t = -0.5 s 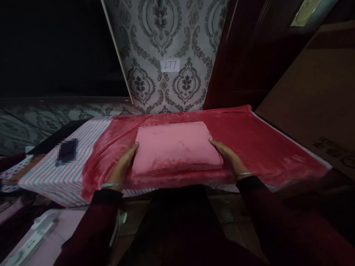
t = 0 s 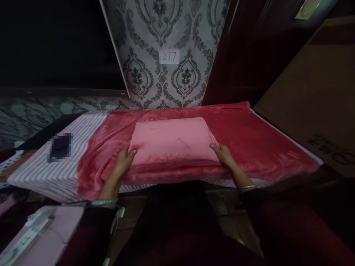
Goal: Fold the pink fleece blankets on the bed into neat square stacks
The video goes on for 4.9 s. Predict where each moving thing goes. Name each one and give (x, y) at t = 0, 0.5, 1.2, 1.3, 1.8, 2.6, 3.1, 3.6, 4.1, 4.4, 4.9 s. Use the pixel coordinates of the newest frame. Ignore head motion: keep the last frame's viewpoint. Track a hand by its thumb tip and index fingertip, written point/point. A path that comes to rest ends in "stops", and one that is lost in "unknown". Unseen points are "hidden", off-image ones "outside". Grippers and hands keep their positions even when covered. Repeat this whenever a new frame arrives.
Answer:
left hand: (135, 151)/(134, 147) (136, 146)/(130, 140) (174, 154)/(170, 142) (173, 154)/(170, 141) (147, 154)/(143, 145) (176, 170)/(177, 158) (175, 171)/(176, 158) (169, 174)/(167, 158) (169, 174)/(167, 159) (155, 169)/(155, 157) (149, 172)/(150, 160)
right hand: (209, 145)/(209, 148) (210, 141)/(213, 133) (176, 152)/(177, 141) (176, 151)/(177, 140) (200, 147)/(201, 138) (181, 132)/(178, 125) (180, 131)/(179, 123) (161, 138)/(156, 131) (168, 126)/(167, 122) (150, 142)/(143, 135) (144, 135)/(140, 129)

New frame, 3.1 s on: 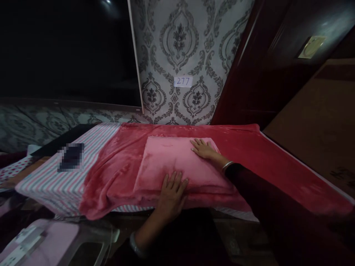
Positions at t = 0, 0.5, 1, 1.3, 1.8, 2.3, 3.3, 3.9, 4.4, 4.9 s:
left hand: (185, 194)/(187, 179) (178, 196)/(177, 178) (178, 197)/(177, 178) (165, 189)/(165, 176) (157, 191)/(159, 178) (158, 191)/(160, 179) (157, 146)/(157, 141) (186, 157)/(190, 153) (175, 142)/(175, 140) (184, 142)/(186, 137)
right hand: (191, 148)/(189, 140) (171, 155)/(166, 146) (178, 142)/(177, 138) (160, 158)/(154, 151) (154, 149)/(150, 143) (155, 144)/(153, 137) unknown

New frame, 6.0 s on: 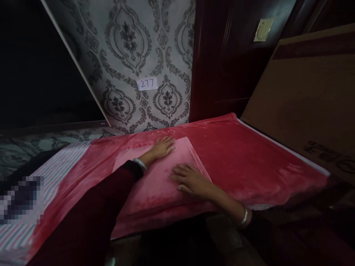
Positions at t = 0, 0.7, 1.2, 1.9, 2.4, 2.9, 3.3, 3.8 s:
folded pink fleece blanket: (159, 175) (159, 175) (159, 175) (159, 175) (159, 175) (160, 176) (155, 153) (159, 144)
left hand: (175, 148)/(176, 141) (189, 145)/(190, 142) (187, 141)/(187, 134) (138, 196)/(139, 179) (132, 214)/(132, 190) (112, 218)/(123, 200) (84, 166)/(91, 156) (91, 116)/(93, 112)
right hand: (175, 189)/(168, 177) (182, 188)/(174, 176) (183, 187)/(175, 175) (184, 197)/(176, 180) (192, 201)/(185, 180) (207, 192)/(195, 178) (208, 145)/(200, 135) (201, 108)/(200, 105)

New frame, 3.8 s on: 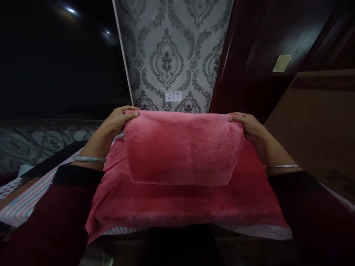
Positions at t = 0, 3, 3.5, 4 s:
folded pink fleece blanket: (183, 147) (181, 177) stops
left hand: (141, 116)/(139, 113) (142, 178)/(139, 176) (142, 179)/(141, 179) unknown
right hand: (226, 122)/(225, 119) (215, 182)/(212, 179) (215, 182)/(214, 173) (197, 154)/(200, 146)

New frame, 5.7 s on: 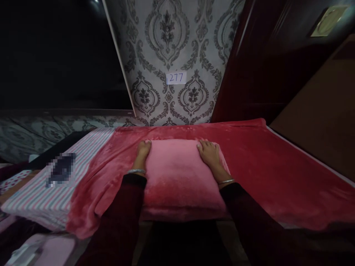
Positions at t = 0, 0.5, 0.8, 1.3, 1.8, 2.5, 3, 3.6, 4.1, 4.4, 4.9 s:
right hand: (199, 146)/(199, 141) (212, 143)/(213, 141) (216, 144)/(215, 142) (183, 151)/(179, 144) (184, 153)/(182, 146) (188, 171)/(187, 159) (186, 180)/(184, 166) (195, 181)/(191, 169) (181, 164)/(177, 154) (185, 155)/(183, 146) (161, 169)/(156, 160)

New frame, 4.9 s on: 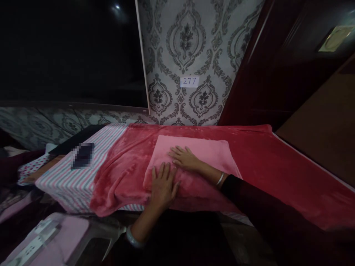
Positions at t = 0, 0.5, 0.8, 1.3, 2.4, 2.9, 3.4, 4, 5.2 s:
left hand: (177, 182)/(177, 169) (177, 184)/(176, 170) (176, 183)/(175, 169) (170, 180)/(168, 168) (195, 176)/(197, 164) (216, 158)/(219, 154) (218, 146)/(220, 142) (205, 154)/(209, 151) (184, 158)/(187, 152)
right hand: (173, 161)/(168, 154) (181, 147)/(180, 140) (175, 148)/(175, 139) (162, 150)/(160, 143) (198, 183)/(192, 168) (208, 171)/(207, 160) (207, 173)/(206, 161) (197, 176)/(192, 164) (179, 182)/(174, 169)

